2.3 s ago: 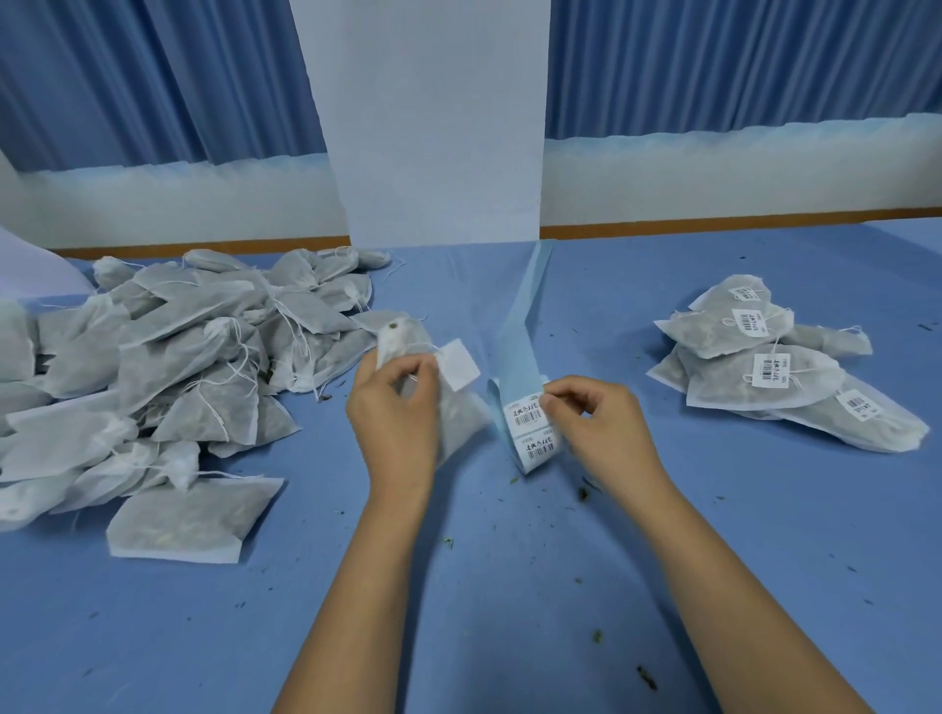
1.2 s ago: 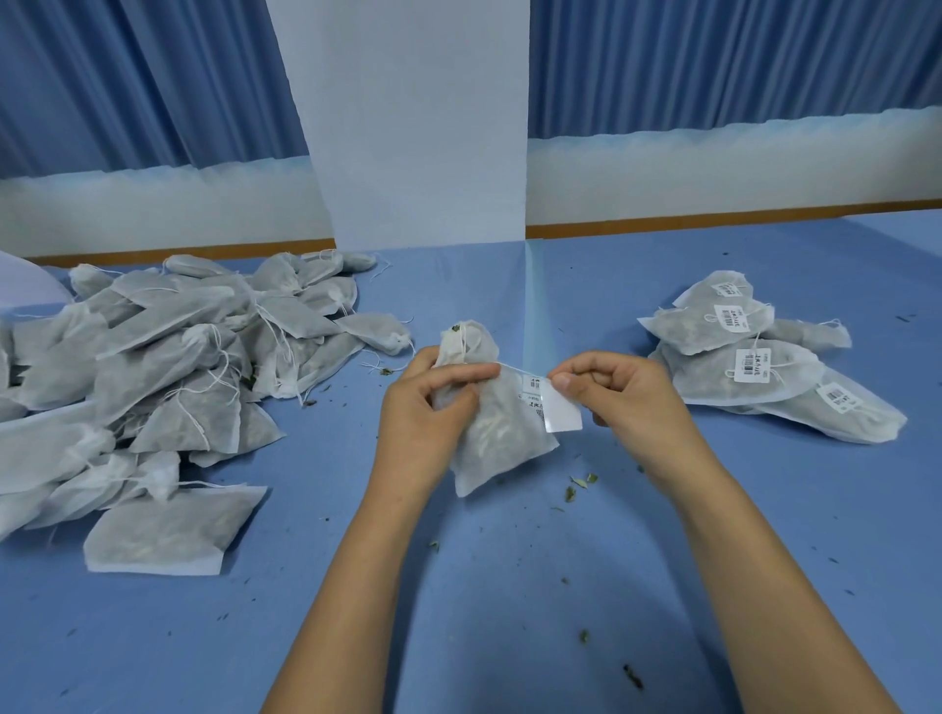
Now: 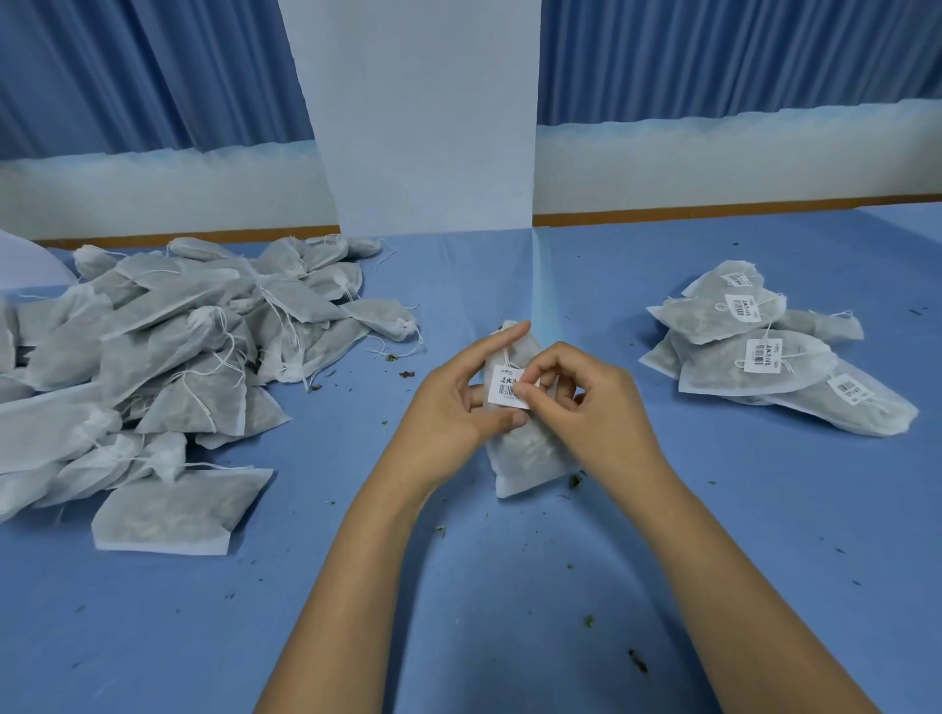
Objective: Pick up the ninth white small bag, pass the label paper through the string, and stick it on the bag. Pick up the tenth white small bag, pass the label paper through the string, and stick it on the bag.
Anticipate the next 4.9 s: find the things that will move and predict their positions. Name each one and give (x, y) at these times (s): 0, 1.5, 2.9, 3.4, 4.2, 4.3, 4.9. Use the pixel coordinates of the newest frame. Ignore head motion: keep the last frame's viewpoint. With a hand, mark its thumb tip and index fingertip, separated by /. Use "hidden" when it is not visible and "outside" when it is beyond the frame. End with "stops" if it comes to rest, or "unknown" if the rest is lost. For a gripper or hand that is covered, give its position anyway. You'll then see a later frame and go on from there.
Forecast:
white drawstring bag: (524, 430) (844, 475) hidden hidden hidden hidden (930, 356)
white drawstring bag: hidden hidden hidden hidden (334, 393) (343, 400) (468, 386)
white drawstring bag: (180, 511) (180, 511) hidden (220, 468) (341, 471) stops
white barcode label: (509, 386) (738, 396) hidden hidden hidden hidden hidden
white drawstring bag: hidden hidden outside (22, 463) (62, 518) stops
white drawstring bag: (52, 434) (52, 434) (52, 434) (73, 402) (91, 415) stops
left hand: (525, 420)/(537, 326) (732, 383)/(698, 362) (250, 451)/(262, 434) (234, 375)/(211, 349) (330, 409)/(321, 397) (322, 409)/(314, 395) (476, 346)/(477, 347)
right hand: (517, 389)/(528, 388) (747, 428)/(724, 427) (261, 474)/(245, 452) (229, 499)/(250, 393) (354, 422)/(329, 353) (357, 416)/(343, 354) (497, 424)/(463, 382)

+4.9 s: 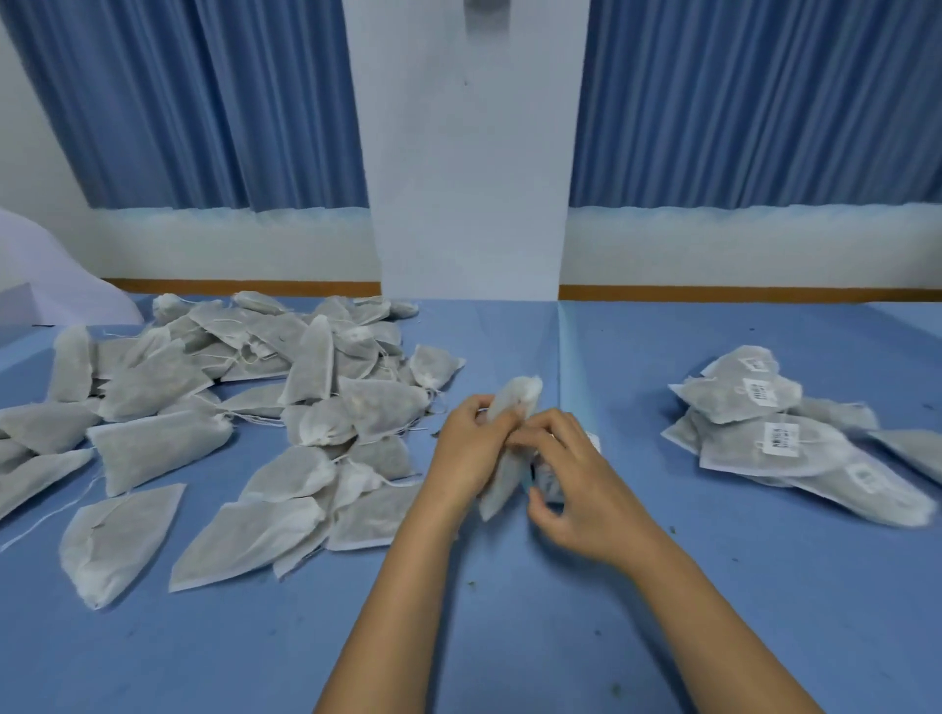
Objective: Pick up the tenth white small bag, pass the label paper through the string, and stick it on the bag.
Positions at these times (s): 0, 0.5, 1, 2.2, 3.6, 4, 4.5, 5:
white drawstring bag: (506, 446) (528, 471) (521, 495) (506, 515) (509, 518) (513, 520) (506, 523) (495, 529)
left hand: (515, 410)/(515, 411) (543, 453)/(555, 456) (569, 441)/(557, 447) (552, 427)/(558, 441) (556, 438)/(563, 444) (550, 429)/(561, 441) (549, 431)/(558, 442) (538, 475)/(546, 471)
right hand: (533, 484)/(504, 442) (554, 452)/(546, 442) (565, 455)/(564, 454) (595, 433)/(595, 442) (558, 435)/(564, 451) (566, 430)/(566, 434) (603, 417)/(598, 428) (635, 400)/(630, 409)

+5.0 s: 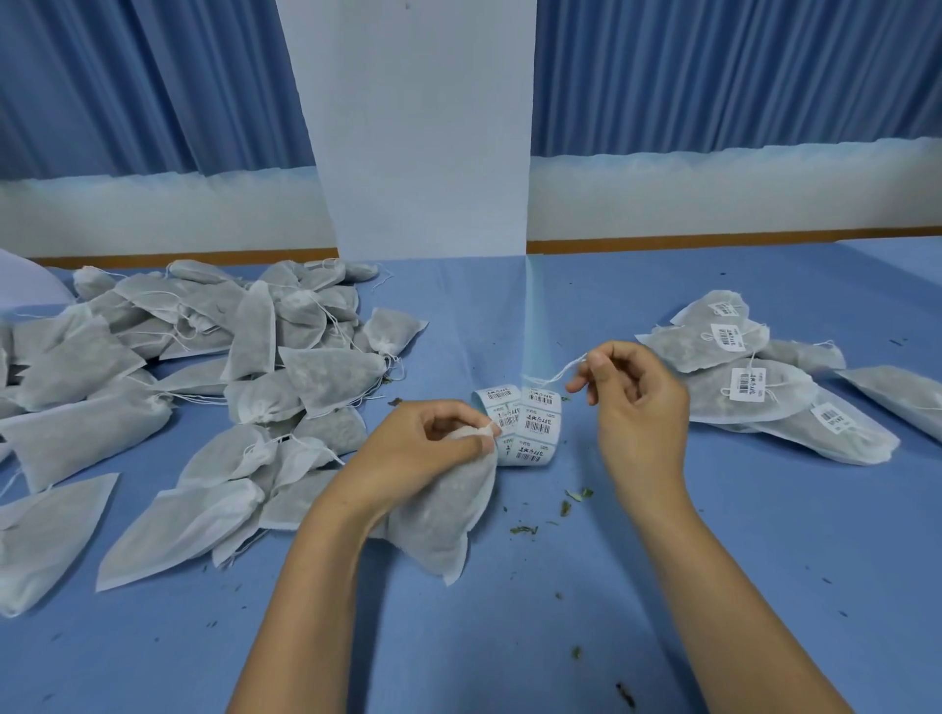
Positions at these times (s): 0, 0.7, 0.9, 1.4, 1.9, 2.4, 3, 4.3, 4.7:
white drawstring bag: (445, 501) (434, 427) (458, 413) (436, 397) (468, 383) (478, 392) (470, 459) (504, 457) (506, 446)
roll of barcode labels: (521, 425) (521, 425) (521, 425) (521, 425) (511, 429) (509, 444) (517, 419) stops
white barcode label: hidden hidden hidden hidden (514, 395) (506, 421) (496, 412) (504, 416) (499, 409)
left hand: (492, 439)/(498, 435) (389, 360)/(388, 332) (439, 362)/(416, 316) (451, 380)/(459, 350) (485, 398)/(495, 387) (503, 415)/(507, 413) (479, 399)/(489, 400) (508, 399)/(527, 378) (507, 391)/(497, 325)
right hand: (592, 353)/(585, 362) (460, 440)/(460, 450) (485, 415)/(482, 423) (589, 391)/(585, 428) (527, 408)/(535, 401) (509, 423)/(507, 422) (518, 384)/(516, 382) (513, 425)/(525, 422) (497, 405)/(516, 391)

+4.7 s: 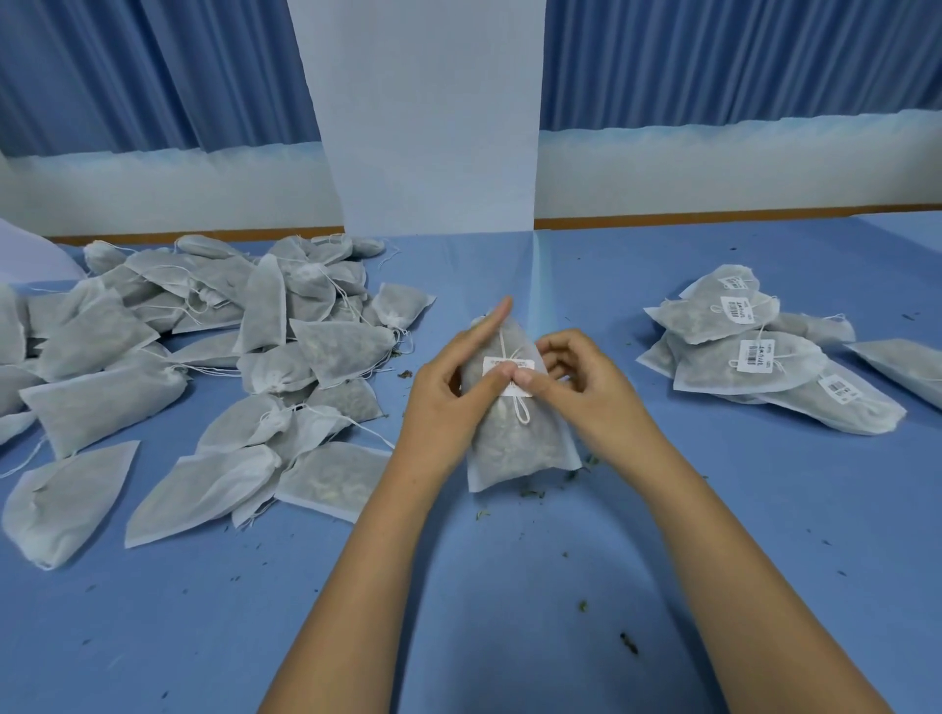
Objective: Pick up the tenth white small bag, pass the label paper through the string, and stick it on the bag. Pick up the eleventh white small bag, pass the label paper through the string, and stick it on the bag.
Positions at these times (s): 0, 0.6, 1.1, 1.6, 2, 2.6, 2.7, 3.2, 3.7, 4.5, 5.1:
white drawstring bag: (515, 415) (716, 440) (896, 442) stops
white drawstring bag: (336, 481) (336, 481) (336, 481) (336, 481) (334, 475) (433, 410) (421, 417) (471, 438) (447, 438) (449, 483) (456, 482)
white barcode label: (509, 377) (744, 405) outside outside outside hidden hidden hidden hidden hidden hidden
left hand: (517, 359)/(508, 293) (751, 366)/(721, 349) (868, 404)/(829, 402) (690, 437)/(719, 451) (395, 471)/(381, 454) (402, 384)/(426, 366) (380, 390)/(397, 373) (511, 418)/(501, 417) (464, 417)/(484, 421) (502, 434)/(514, 430) (492, 400)/(499, 402)
right hand: (507, 373)/(526, 360) (765, 397)/(774, 404) (883, 422)/(851, 407) (660, 454)/(658, 435) (460, 471)/(456, 465) (484, 423)/(473, 402) (500, 418)/(486, 425) (511, 410)/(497, 425) (531, 393)/(525, 403) (520, 403)/(519, 416) (497, 421)/(494, 429)

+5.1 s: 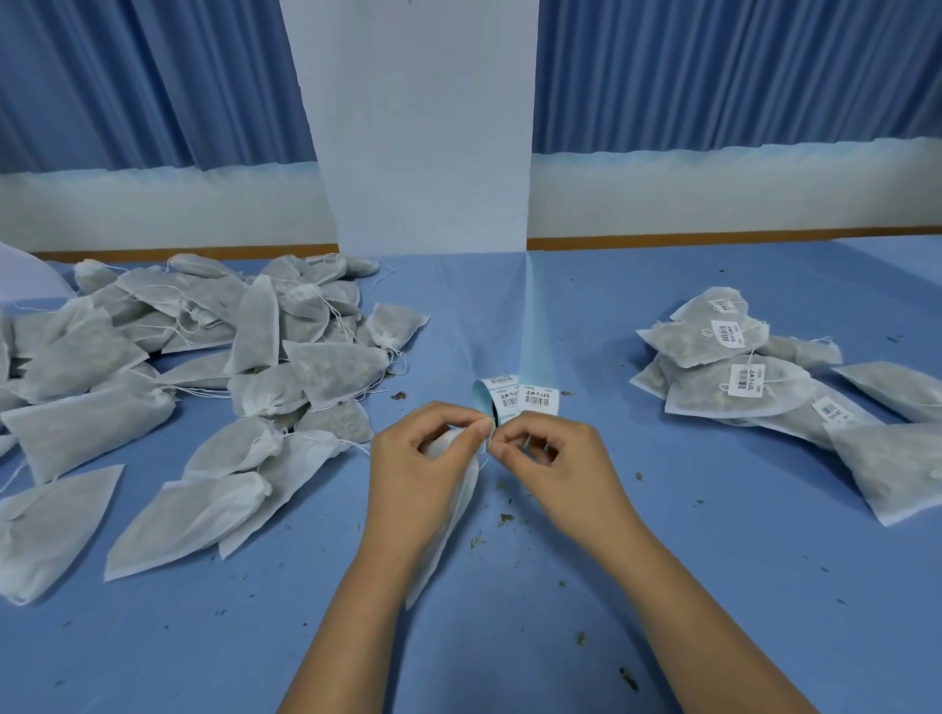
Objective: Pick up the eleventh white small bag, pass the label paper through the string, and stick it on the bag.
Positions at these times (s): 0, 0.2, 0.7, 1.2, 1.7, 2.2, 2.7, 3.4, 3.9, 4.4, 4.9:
white drawstring bag: (450, 508) (450, 510) (447, 522) (449, 535) (444, 533) (439, 532) (465, 527) (470, 453) (471, 451) (497, 380) (512, 399)
roll of barcode labels: (517, 405) (517, 405) (517, 405) (517, 405) (517, 405) (517, 405) (517, 405) (517, 405) (517, 405) (522, 419) (520, 429)
left hand: (487, 424)/(494, 427) (488, 426)/(495, 431) (491, 426)/(503, 439) (507, 438)/(510, 460) (495, 424)/(508, 436) (471, 423)/(507, 430) (462, 432)/(449, 432) (476, 412)/(440, 386) (480, 419)/(479, 377) (490, 395)/(510, 365) (527, 413)/(521, 409)
right hand: (492, 445)/(489, 454) (495, 436)/(499, 450) (482, 436)/(493, 444) (506, 425)/(509, 440) (514, 414)/(516, 427) (588, 380)/(578, 389) (483, 439)/(484, 452) (495, 441)/(491, 448) (493, 444)/(487, 448) (543, 420)/(541, 419) (530, 418)/(525, 425)

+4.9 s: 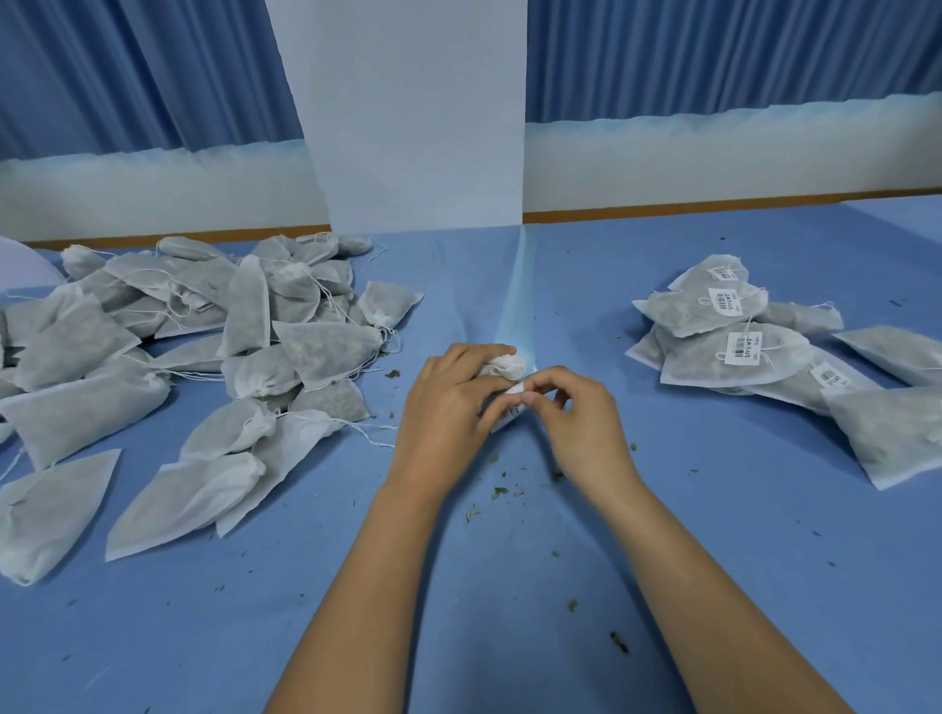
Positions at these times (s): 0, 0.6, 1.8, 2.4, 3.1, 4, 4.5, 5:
white drawstring bag: (500, 372) (412, 397) (486, 435) (491, 431) (515, 417) (734, 372) (884, 382) (884, 382)
roll of barcode labels: (512, 403) (505, 386) hidden hidden hidden (508, 377) stops
white barcode label: (515, 390) (403, 344) (503, 387) (485, 401) (520, 404) (765, 357) (922, 373) (922, 373)
left hand: (518, 387)/(513, 383) (383, 340)/(405, 352) (464, 397)/(506, 369) (464, 408)/(509, 367) (524, 384)/(485, 321) (779, 367)/(722, 356) (756, 400)/(752, 403) (404, 421)/(412, 421)
right hand: (522, 392)/(516, 399) (535, 394)/(541, 395) (526, 382)/(523, 381) (506, 406)/(501, 405) (529, 390)/(535, 389) (790, 421)/(775, 427) (730, 397)/(733, 399) (451, 438)/(434, 444)

